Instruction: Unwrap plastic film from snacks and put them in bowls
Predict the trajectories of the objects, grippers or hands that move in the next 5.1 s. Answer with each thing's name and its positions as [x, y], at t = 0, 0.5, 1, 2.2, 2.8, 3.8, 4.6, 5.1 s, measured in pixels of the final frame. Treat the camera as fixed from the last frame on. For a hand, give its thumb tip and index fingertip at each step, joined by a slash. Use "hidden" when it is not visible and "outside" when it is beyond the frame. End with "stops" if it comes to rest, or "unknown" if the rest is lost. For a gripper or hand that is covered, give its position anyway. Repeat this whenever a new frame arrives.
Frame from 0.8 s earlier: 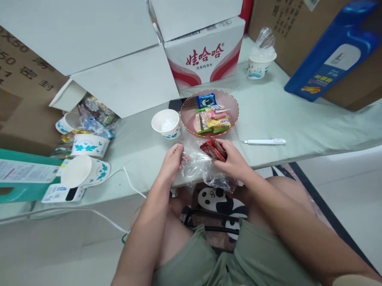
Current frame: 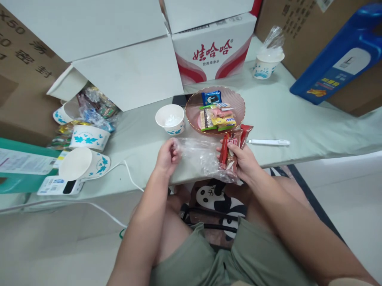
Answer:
red snack bars: [233, 148] [277, 129] [206, 113] stops
clear plastic film: [202, 158] [204, 159] [201, 163] [200, 158] [211, 154] [209, 160] [209, 164] [211, 157]
left hand: [178, 139]/[173, 147] [171, 139]/[165, 148] [173, 139]/[167, 147] [175, 137]/[172, 138] [182, 138]/[179, 141] [183, 153]/[183, 139] [178, 135]/[175, 127] [208, 149]/[206, 148]
right hand: [225, 143]/[227, 140] [269, 121]/[273, 120] unknown

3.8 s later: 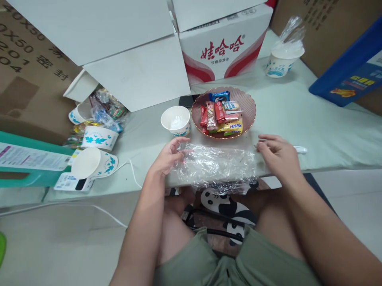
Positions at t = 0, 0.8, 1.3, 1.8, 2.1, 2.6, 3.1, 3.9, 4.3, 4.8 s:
clear plastic film: [215, 165] [214, 171] [216, 162] [222, 168] [220, 156] [223, 154] [219, 159] [211, 170] [209, 162] [217, 161]
left hand: [188, 157]/[188, 142] [183, 139]/[180, 129] [213, 155]/[212, 153] [197, 146]/[200, 154] [202, 150]/[196, 140] [225, 161]/[221, 146] [223, 158]/[218, 154] [215, 171]/[213, 163] [208, 159]/[211, 154] [213, 162]/[210, 155]
right hand: [257, 144]/[256, 153] [216, 167]/[225, 167] [226, 155]/[230, 152] [242, 149]/[241, 155] [238, 149]/[244, 137] [233, 154]/[229, 154] [217, 165]/[217, 148] [223, 171]/[214, 175] [218, 171]/[212, 170] [223, 165]/[221, 163]

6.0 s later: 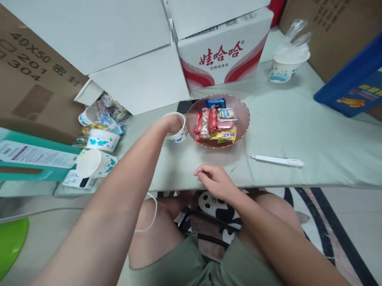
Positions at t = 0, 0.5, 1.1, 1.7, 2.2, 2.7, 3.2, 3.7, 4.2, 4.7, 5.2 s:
blue snack packets: [110, 123] [110, 123] [110, 123] [110, 123] [110, 122] [122, 127] [126, 116] [166, 165] [182, 164] [185, 163] [190, 161]
clear plastic film: hidden hidden hidden hidden [106, 123] [117, 128] [120, 119] [166, 168] [182, 167] [185, 166] [188, 164]
white paper cup with blue print: [103, 141] [103, 141] [103, 141] [103, 141] [103, 141] [117, 143] stops
left hand: [179, 133]/[180, 134] [159, 117]/[166, 120] [189, 169]/[175, 178] [113, 167]/[105, 188] [111, 163]/[107, 184] [114, 162]/[110, 184] [119, 160]/[115, 178] [155, 171]/[163, 160] [178, 164]/[177, 159] [182, 161]/[181, 158] [188, 169]/[190, 154]
right hand: [199, 175]/[193, 178] [196, 171]/[193, 177] [186, 169]/[201, 182] [118, 147]/[123, 151] [124, 142]/[113, 131] [119, 129]/[121, 127] [123, 115]/[129, 121] [173, 165]/[177, 168] [193, 162]/[192, 160] [196, 163]/[195, 158] [216, 160]/[214, 158]

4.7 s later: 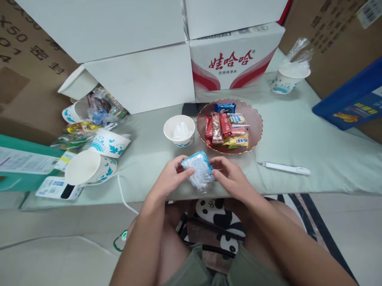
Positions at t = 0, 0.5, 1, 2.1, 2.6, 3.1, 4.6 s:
blue snack packets: [198, 170] [204, 168] [205, 165] [214, 174] [215, 172] [219, 172] [216, 170]
clear plastic film: [199, 173] [204, 171] [204, 167] [214, 175] [215, 172] [230, 173] [215, 172]
white utility knife: [285, 168] [285, 168] [290, 162] [274, 182] [301, 186] stops
left hand: [198, 169]/[193, 164] [207, 177]/[203, 160] [205, 176]/[197, 155] [210, 177]/[207, 165] [207, 167]/[205, 168] [218, 173]/[218, 168] [186, 153]/[187, 165]
right hand: [211, 170]/[209, 165] [236, 168]/[232, 165] [286, 165]/[282, 163] [266, 178]/[259, 173] [257, 175]/[251, 167] [250, 177]/[246, 177] [234, 184]/[227, 181]

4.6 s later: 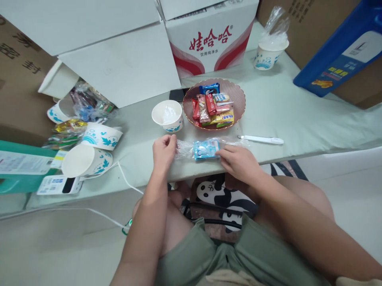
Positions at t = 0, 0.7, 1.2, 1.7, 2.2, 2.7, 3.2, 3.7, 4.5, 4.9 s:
blue snack packets: [206, 149] [206, 153] [204, 152] [202, 154] [219, 146] [220, 111] [215, 124] stops
clear plastic film: [204, 149] [206, 151] [205, 149] [203, 163] [197, 165] [205, 162] [202, 172] [215, 164] [212, 155] [213, 154]
left hand: [174, 135]/[177, 146] [189, 142]/[189, 148] [179, 131]/[179, 140] [194, 146]/[193, 148] [185, 143]/[182, 145] [186, 146]/[184, 151] [190, 149]/[189, 155] [188, 146]/[185, 145] [164, 124]/[165, 135] [188, 142]/[184, 143]
right hand: [223, 158]/[217, 157] [217, 153]/[213, 152] [213, 173]/[219, 177] [206, 165]/[197, 146] [216, 150]/[211, 145] [221, 119]/[215, 109] [224, 153]/[220, 140] [248, 137]/[247, 137] [246, 135]/[250, 138] [247, 136]/[250, 127]

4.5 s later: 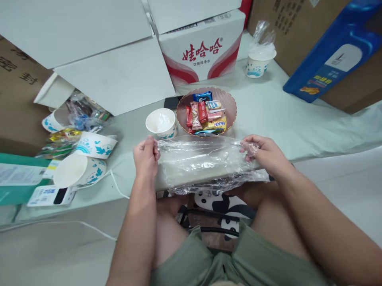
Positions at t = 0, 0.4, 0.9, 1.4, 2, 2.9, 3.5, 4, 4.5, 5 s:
clear plastic film: [204, 163] [206, 162] [202, 167] [192, 164] [198, 160] [206, 161] [210, 153] [206, 158] stops
left hand: [156, 134]/[158, 144] [180, 150]/[177, 152] [171, 143]/[171, 147] [164, 141]/[160, 143] [162, 139]/[161, 142] [166, 140]/[162, 142] [174, 149]/[169, 145] [158, 135]/[165, 146] [172, 139]/[171, 144] [175, 158]/[176, 135]
right hand: [237, 143]/[241, 146] [238, 143]/[241, 134] [253, 139]/[254, 125] [230, 166]/[227, 136] [239, 146]/[228, 130] [245, 135]/[230, 135] [247, 139]/[245, 135] [250, 135]/[249, 152] [240, 156]/[237, 144] [242, 152]/[238, 137]

